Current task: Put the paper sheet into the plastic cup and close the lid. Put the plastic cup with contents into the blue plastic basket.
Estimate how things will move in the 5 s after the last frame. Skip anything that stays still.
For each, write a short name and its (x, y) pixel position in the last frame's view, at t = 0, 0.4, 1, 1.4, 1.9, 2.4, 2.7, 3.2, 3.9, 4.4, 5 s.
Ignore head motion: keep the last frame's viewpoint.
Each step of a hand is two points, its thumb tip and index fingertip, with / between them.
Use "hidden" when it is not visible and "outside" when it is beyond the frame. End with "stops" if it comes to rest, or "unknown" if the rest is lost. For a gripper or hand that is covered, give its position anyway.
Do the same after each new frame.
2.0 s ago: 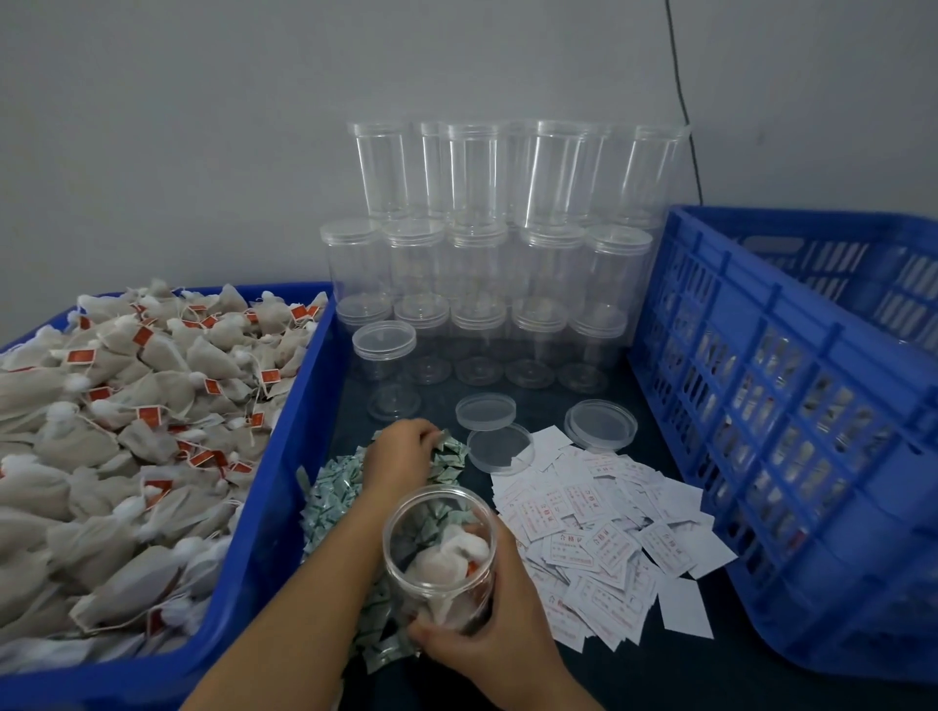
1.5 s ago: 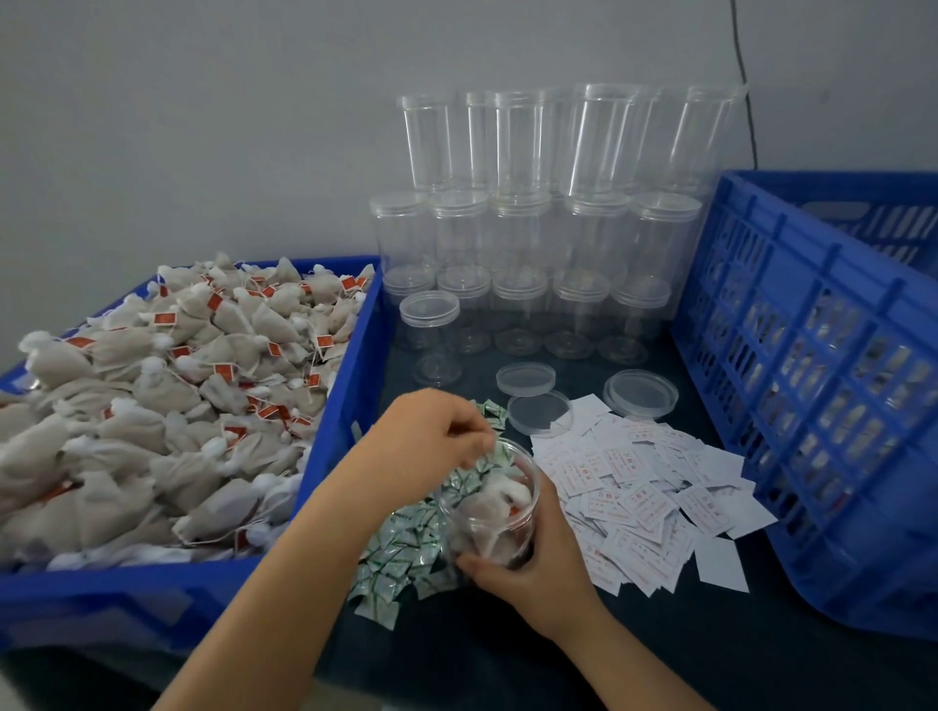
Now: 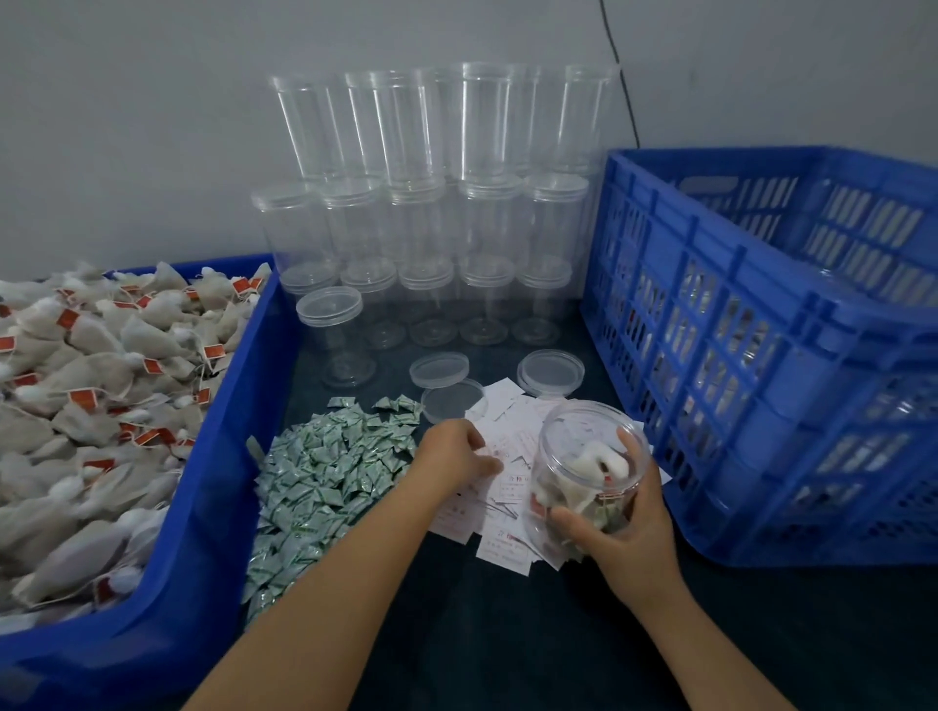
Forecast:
clear plastic jar: (585, 482) (584, 483) (591, 490) (589, 490) (597, 491) (590, 470) (585, 463) (644, 283) outside (891, 347) (890, 349)
white printed paper slip: (491, 457) (473, 440) (604, 432) (599, 455) (604, 471) (601, 474) (597, 464) (674, 280) outside (888, 352) (880, 358)
left hand: (500, 461)/(481, 447) (484, 452)/(463, 423) (595, 403)/(605, 400) (594, 410)/(602, 413) (602, 403)/(604, 398) (594, 546)/(590, 435) (599, 536)/(589, 430) (625, 409)/(595, 296) (632, 300)/(632, 266) (614, 313)/(621, 288) (600, 335)/(609, 310)
right hand: (552, 521)/(607, 432) (551, 521)/(610, 430) (548, 518)/(609, 428) (541, 513)/(603, 432) (544, 514)/(605, 433) (559, 521)/(601, 428) (566, 494)/(570, 369) (647, 244)/(592, 184) (912, 243)/outside (881, 337)/(889, 300) (867, 327)/(873, 280)

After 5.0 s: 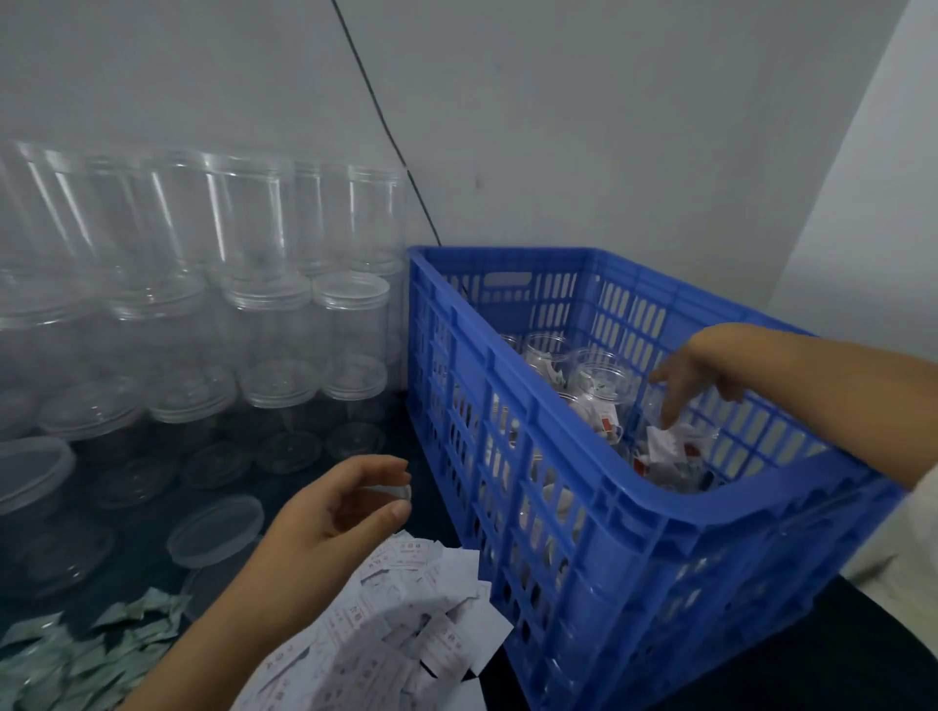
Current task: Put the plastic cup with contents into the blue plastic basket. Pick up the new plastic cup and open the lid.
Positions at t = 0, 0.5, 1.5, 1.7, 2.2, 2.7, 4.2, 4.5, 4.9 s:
clear plastic jar: (674, 446) (652, 450) hidden hidden hidden hidden hidden hidden hidden
clear plastic jar: (40, 528) (40, 528) (5, 536) outside outside outside outside outside outside
clear round jar lid: (26, 472) (26, 472) outside outside outside outside outside (227, 500) (197, 539)
left hand: (406, 508)/(415, 469) (297, 520)/(298, 486) outside outside outside outside outside outside outside
right hand: (654, 421)/(649, 372) (335, 162)/(363, 148) outside/(21, 431) outside outside/(9, 557) outside (91, 638)/(47, 462) (199, 525)/(277, 436) (184, 553)/(266, 467)

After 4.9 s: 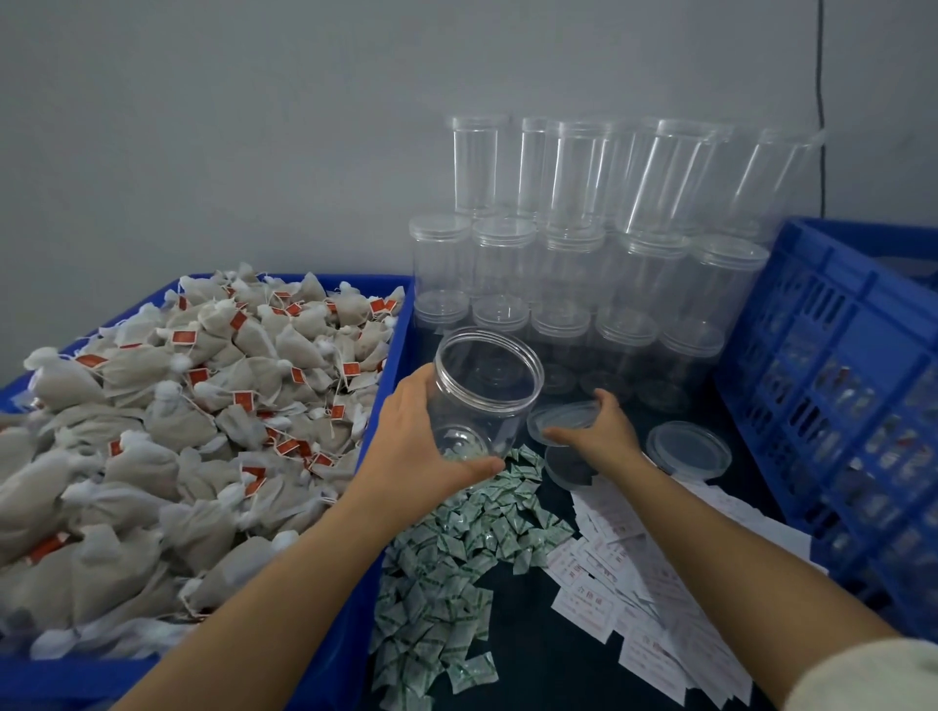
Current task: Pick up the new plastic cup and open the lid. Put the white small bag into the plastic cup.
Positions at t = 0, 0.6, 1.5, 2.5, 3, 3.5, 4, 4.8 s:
clear plastic jar: (478, 399) (477, 398) (521, 449) (472, 562) stops
white sachet with red tag: hidden hidden hidden hidden hidden (364, 403) (356, 389) (482, 520)
left hand: (505, 467)/(452, 362) (512, 463)/(459, 366) (449, 469)/(476, 396) (366, 474)/(378, 430) (358, 408)/(357, 395) (360, 412)/(363, 409) (366, 375)/(357, 369) (498, 523)/(493, 499)
right hand: (542, 429)/(595, 389) (531, 394)/(554, 349) (481, 501)/(532, 406) (427, 623)/(487, 500) (431, 626)/(490, 503) (433, 625)/(491, 505) (424, 632)/(492, 496) (424, 613)/(487, 488)

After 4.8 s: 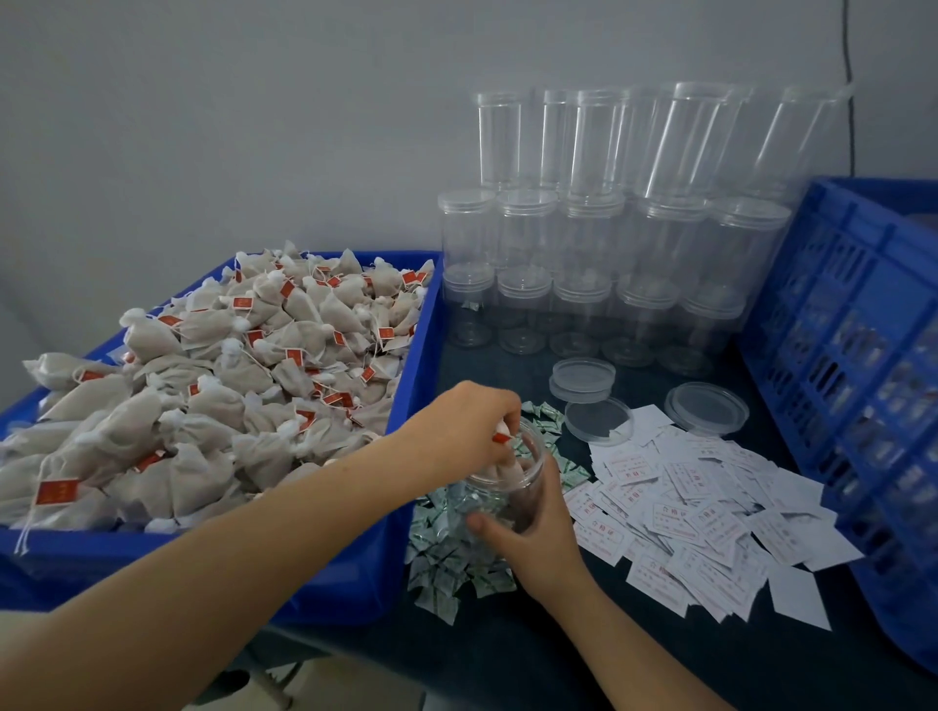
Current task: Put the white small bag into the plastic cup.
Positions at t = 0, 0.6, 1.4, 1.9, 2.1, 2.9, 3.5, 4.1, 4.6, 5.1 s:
white sachet with red tag: (501, 452) (481, 524) (480, 516) stops
white sachet with red tag: hidden hidden hidden hidden (386, 371) (449, 300) (491, 422) (509, 502) stops
left hand: (516, 454)/(512, 433) (510, 510)/(489, 501) (405, 371)/(399, 338) (405, 379)/(400, 372) (396, 367)/(386, 373) (465, 284)/(467, 269) (512, 418)/(513, 393) (517, 468)/(515, 480) (515, 458)/(527, 472) (414, 324)/(425, 321)

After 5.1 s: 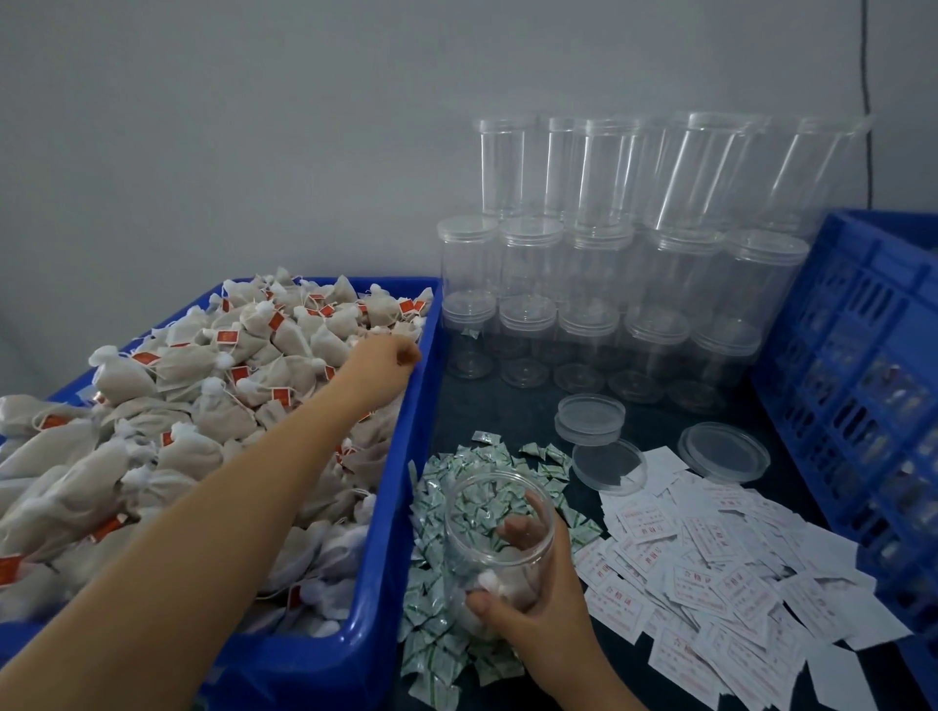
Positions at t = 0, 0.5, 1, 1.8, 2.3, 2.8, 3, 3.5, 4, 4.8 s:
white sachet with red tag: hidden hidden (395, 373) (428, 366) (511, 498) (517, 563) (517, 571) (492, 541) stops
left hand: (411, 362)/(423, 357) (418, 400)/(414, 379) (396, 392)/(398, 395) (439, 369)/(410, 380) (501, 484)/(520, 480) (521, 517)/(534, 531) (527, 524)/(543, 540) (414, 366)/(419, 360) (409, 375)/(395, 364) (363, 366)/(365, 347)
right hand: (460, 623)/(513, 500) (464, 623)/(514, 501) (462, 616)/(510, 497) (453, 621)/(517, 493) (452, 599)/(511, 486) (455, 595)/(512, 484) (454, 596)/(508, 487) (452, 609)/(514, 488) (461, 622)/(515, 495) (454, 611)/(510, 493)

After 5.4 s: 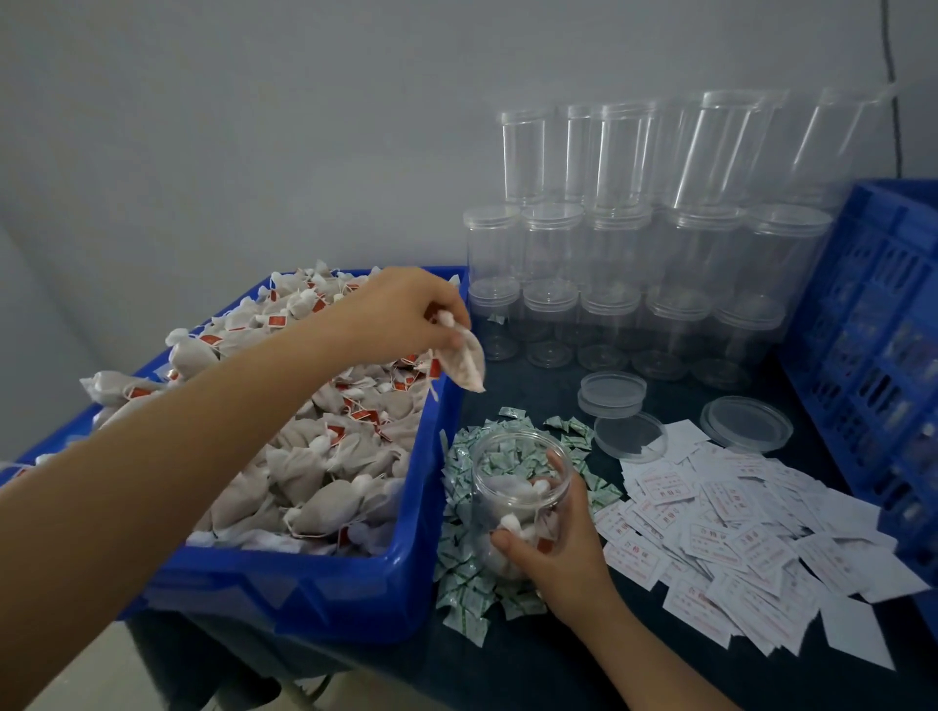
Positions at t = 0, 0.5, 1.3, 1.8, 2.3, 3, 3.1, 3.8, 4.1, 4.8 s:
clear plastic jar: (520, 500) (520, 505) (518, 519) (522, 500) (530, 509) (520, 497) (521, 498) (520, 500) (521, 501) (517, 509)
white sachet with red tag: (460, 355) (533, 455) (539, 521) (535, 514) (538, 522) (531, 509) (533, 510) (534, 515) (536, 517) hidden
white sachet with red tag: hidden hidden hidden hidden hidden (380, 344) (378, 335) (454, 345) (505, 422) (533, 503)
left hand: (464, 333)/(471, 329) (537, 431)/(550, 424) (591, 483)/(562, 522) (485, 331)/(485, 346) (378, 354)/(388, 317) (378, 324)/(370, 325) (381, 306)/(368, 316) (471, 319)/(460, 322) (526, 401)/(521, 400) (578, 490)/(524, 513)
right hand: (481, 547)/(539, 449) (486, 537)/(529, 452) (484, 535)/(527, 457) (481, 549)/(534, 452) (499, 593)/(515, 489) (487, 559)/(529, 455) (488, 560)/(531, 456) (488, 547)/(536, 452) stops

